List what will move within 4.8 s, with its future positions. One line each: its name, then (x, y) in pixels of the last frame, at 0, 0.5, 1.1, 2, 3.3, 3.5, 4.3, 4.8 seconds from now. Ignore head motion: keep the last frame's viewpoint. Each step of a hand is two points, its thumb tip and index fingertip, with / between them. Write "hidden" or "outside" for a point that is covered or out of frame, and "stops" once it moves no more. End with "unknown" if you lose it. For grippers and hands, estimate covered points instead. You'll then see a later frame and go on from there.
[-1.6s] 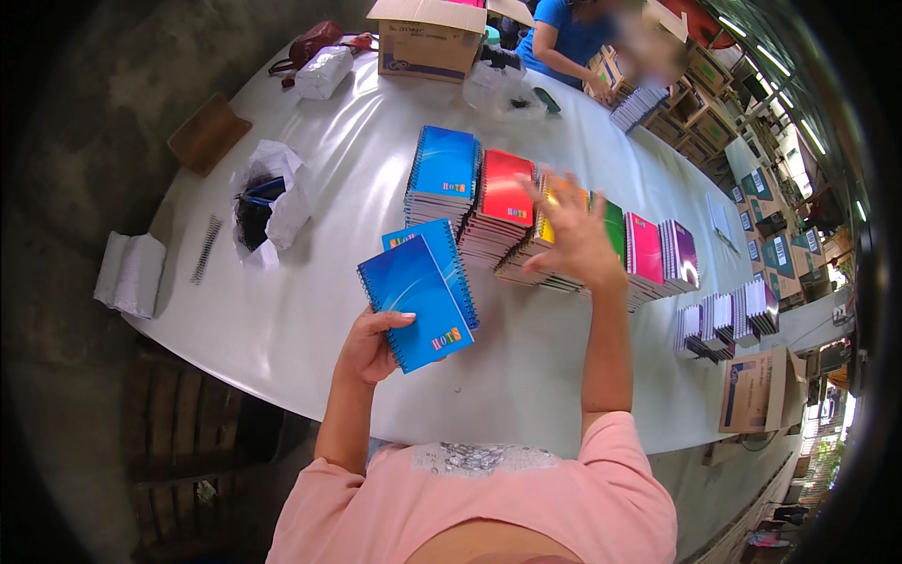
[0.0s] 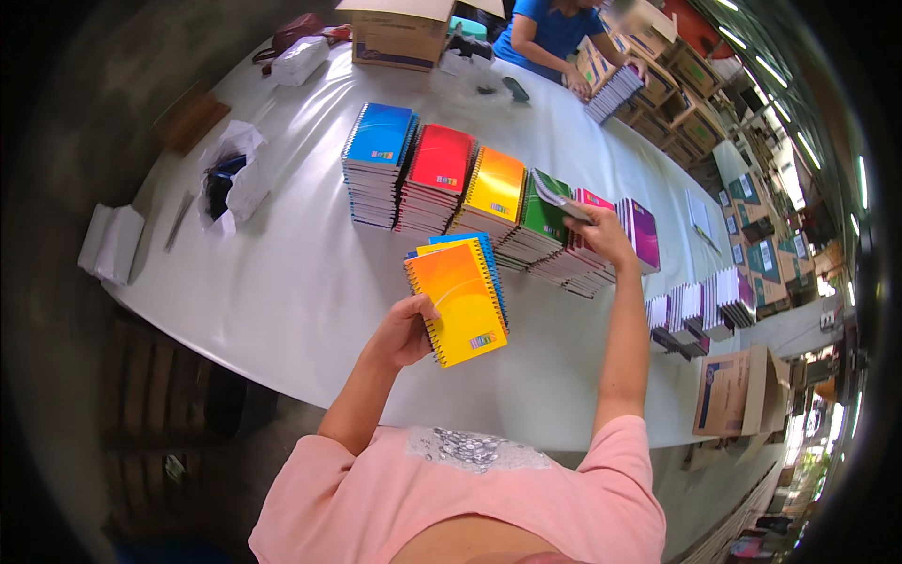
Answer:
bunch of assorted spiral notebooks: (458, 300) (488, 305) (505, 312) (542, 354) (516, 331) (520, 332) (533, 388) (509, 358)
left hand: (437, 312)/(458, 292) (472, 311)/(488, 297) (478, 322)/(494, 309) (512, 327)/(543, 331) (499, 326)/(510, 311) (503, 324)/(516, 310) (497, 371)/(541, 360) (472, 395)/(506, 353)
right hand: (570, 222)/(570, 200) (515, 334)/(500, 315) (594, 253)/(586, 223) (663, 280)/(666, 254) (643, 261)/(645, 238) (663, 244)/(662, 232) (601, 373)/(577, 383) (503, 395)/(535, 333)

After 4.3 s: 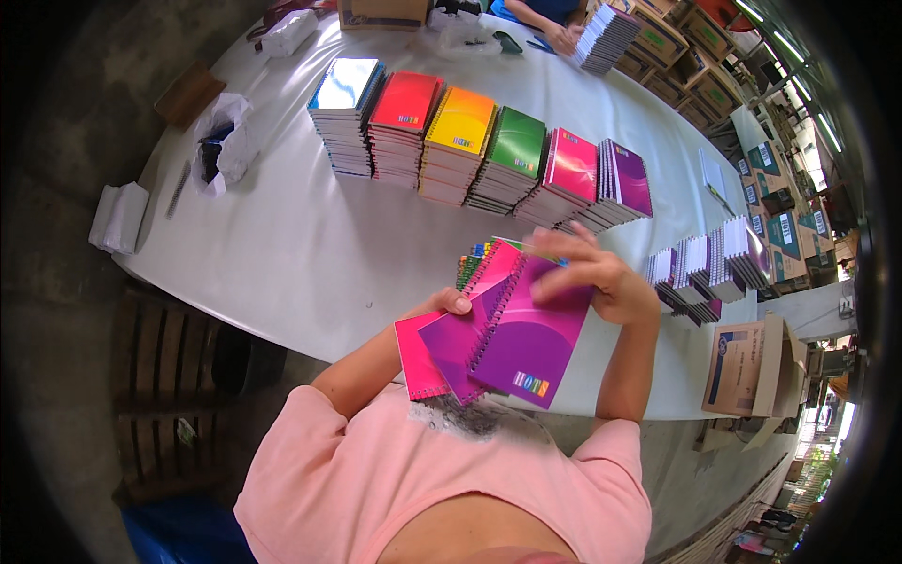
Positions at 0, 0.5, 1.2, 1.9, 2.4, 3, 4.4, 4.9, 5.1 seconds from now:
bunch of assorted spiral notebooks: (493, 324) (479, 297) (456, 299) (458, 301) (514, 318) (721, 351) hidden hidden hidden
left hand: (457, 304)/(513, 299) (448, 339)/(481, 293) (447, 329)/(440, 248) (447, 325)/(443, 260) (511, 343)/(509, 303) (686, 370)/(674, 339) (519, 315)/(505, 287) (330, 239)/(328, 218) (314, 211)/(322, 197)
right hand: (577, 315)/(546, 322) (476, 338)/(515, 274) (439, 329)/(498, 269) (439, 322)/(479, 287) (495, 338)/(523, 321) (725, 369)/(721, 359) (731, 269)/(742, 259) (357, 118)/(359, 79) (364, 104)/(371, 79)

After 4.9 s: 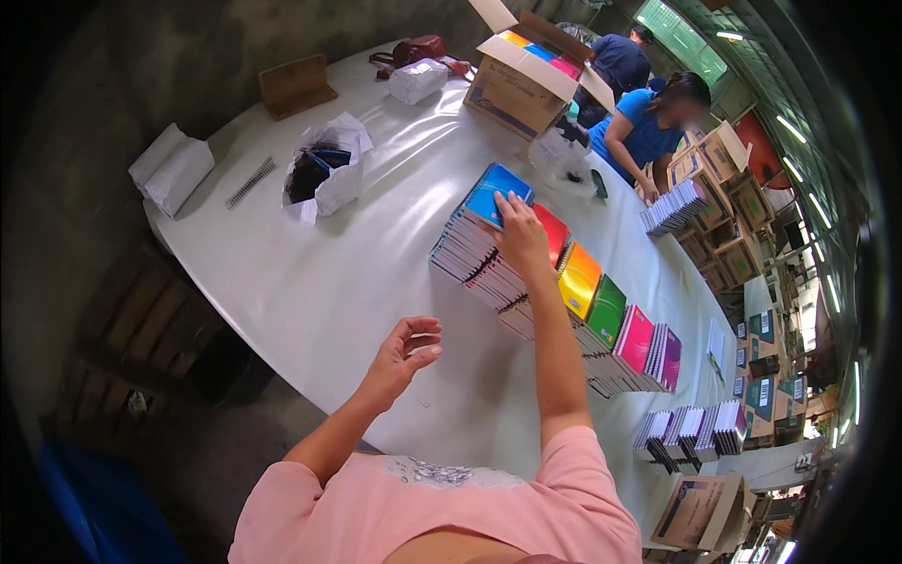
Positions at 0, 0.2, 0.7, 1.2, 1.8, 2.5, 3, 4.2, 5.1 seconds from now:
bunch of assorted spiral notebooks: (499, 195) (504, 194) (422, 290) (441, 313) (457, 347) (485, 352) (518, 393) (550, 418) (573, 479)
left hand: (438, 349)/(435, 322) (432, 316)/(432, 297) (412, 299)/(428, 281) (435, 298)/(448, 298) (449, 334)/(466, 333) (466, 321)/(489, 327) (508, 385)/(517, 373) (541, 405)/(547, 390) (559, 423)/(570, 438)
right hand: (481, 227)/(498, 189) (498, 221)/(510, 196) (497, 302)/(517, 224) (572, 249)/(573, 223) (537, 319)/(568, 264) (469, 406)/(474, 368) unknown

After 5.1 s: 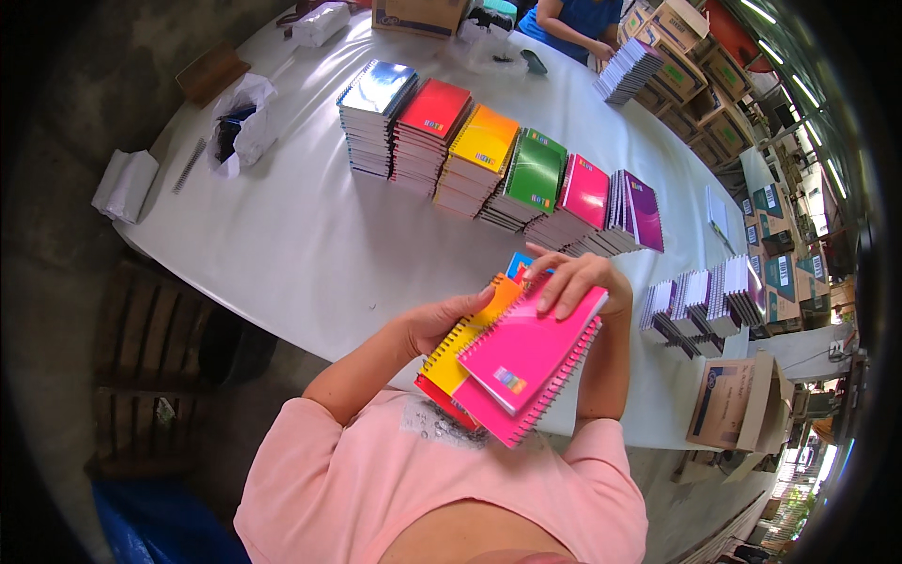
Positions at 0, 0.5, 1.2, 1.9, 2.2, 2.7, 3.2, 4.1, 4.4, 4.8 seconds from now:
bunch of assorted spiral notebooks: (510, 352) (498, 336) (527, 338) (508, 308) (506, 297) (508, 301) (501, 316) (620, 393) (642, 427) (742, 388)
left hand: (490, 288)/(521, 311) (475, 323)/(501, 316) (479, 285)/(512, 298) (474, 340)/(503, 271) (494, 321)/(479, 242) (488, 330)/(495, 250) (489, 349)/(497, 294) (609, 409)/(601, 376) (636, 441)/(623, 410) (725, 374)/(721, 342)
right hand: (575, 316)/(558, 316) (637, 253)/(646, 224) (592, 324)/(582, 324) (489, 341)/(545, 291) (478, 332)/(539, 286) (481, 330)/(528, 297) (474, 332)/(514, 316) (604, 415)/(628, 385) (642, 427)/(660, 391) (744, 397)/(753, 381)

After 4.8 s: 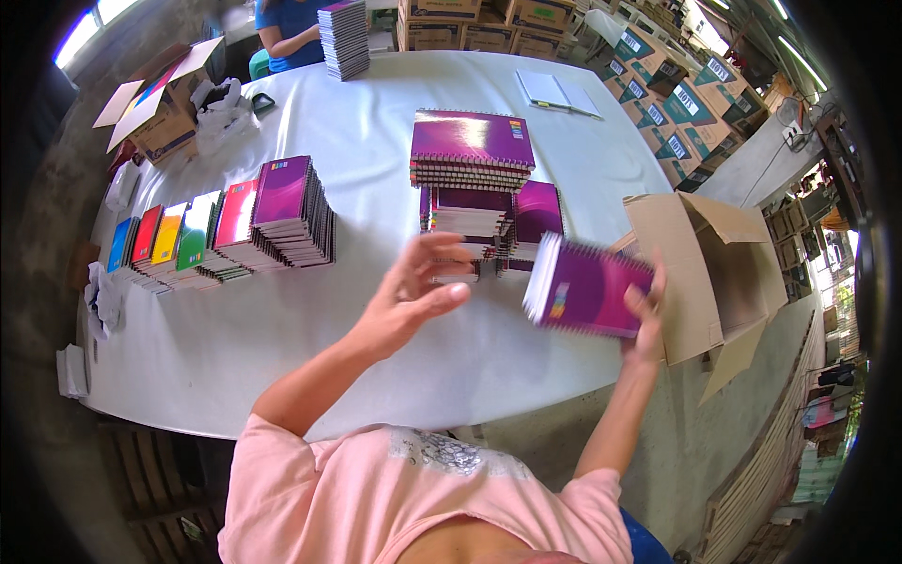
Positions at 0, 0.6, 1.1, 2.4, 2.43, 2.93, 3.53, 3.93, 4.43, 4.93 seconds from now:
bunch of assorted spiral notebooks: (589, 288) (570, 195) (558, 203) (561, 206) (561, 206) (561, 206) hidden hidden hidden hidden
bunch of assorted spiral notebooks: (120, 244) (120, 244) (120, 244) (120, 244) (120, 244) (120, 244) (120, 244) (120, 244) (106, 247) (122, 333)
open empty cardboard box: (702, 275) (702, 275) (702, 275) (665, 188) (659, 181) (624, 200) stops
left hand: (473, 297)/(471, 247) (307, 260)/(305, 236) (308, 268)/(306, 242) (321, 277)/(317, 260) (315, 280)/(310, 263) (240, 326)/(239, 311) (108, 352)/(109, 342) (112, 362)/(116, 355) (93, 317)/(110, 302) (112, 335)/(125, 320)
right hand: (625, 292)/(654, 251) (598, 183)/(596, 177) (576, 188)/(572, 185) (650, 169)/(671, 159) (649, 168)/(670, 158) (740, 104)/(743, 98) (122, 276)/(100, 244) (147, 277)/(134, 231) (114, 267)/(107, 253) (173, 259)/(163, 227)

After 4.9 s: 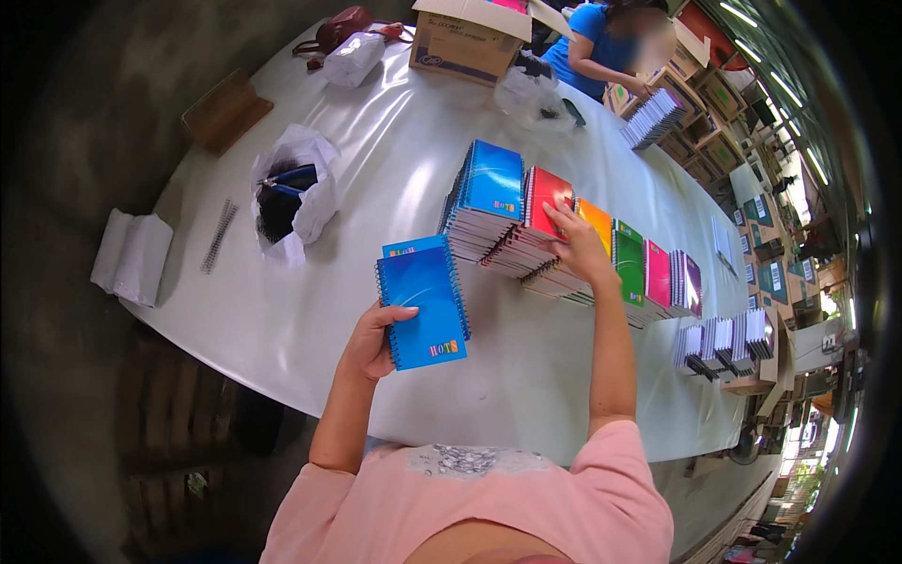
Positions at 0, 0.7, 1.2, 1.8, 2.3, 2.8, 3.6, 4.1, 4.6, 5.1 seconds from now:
bunch of assorted spiral notebooks: (423, 303) (453, 317) (474, 327) (491, 340) (536, 356) (546, 365) (565, 371) (573, 367) (579, 373) (584, 379)
left hand: (415, 304)/(425, 282) (444, 319)/(468, 304) (463, 329)/(478, 318) (471, 331)/(498, 313) (516, 357)/(537, 332) (529, 367)/(544, 341) (540, 359)/(563, 338) (549, 354)/(573, 339) unknown
right hand: (545, 248)/(549, 203) (515, 351)/(506, 292) (594, 258)/(596, 226) (517, 393)/(512, 341) (624, 277)/(617, 240) (611, 277)/(614, 237) (563, 406)/(579, 370) (677, 307)/(694, 272) (679, 291)/(686, 276) (699, 288)/(702, 279)

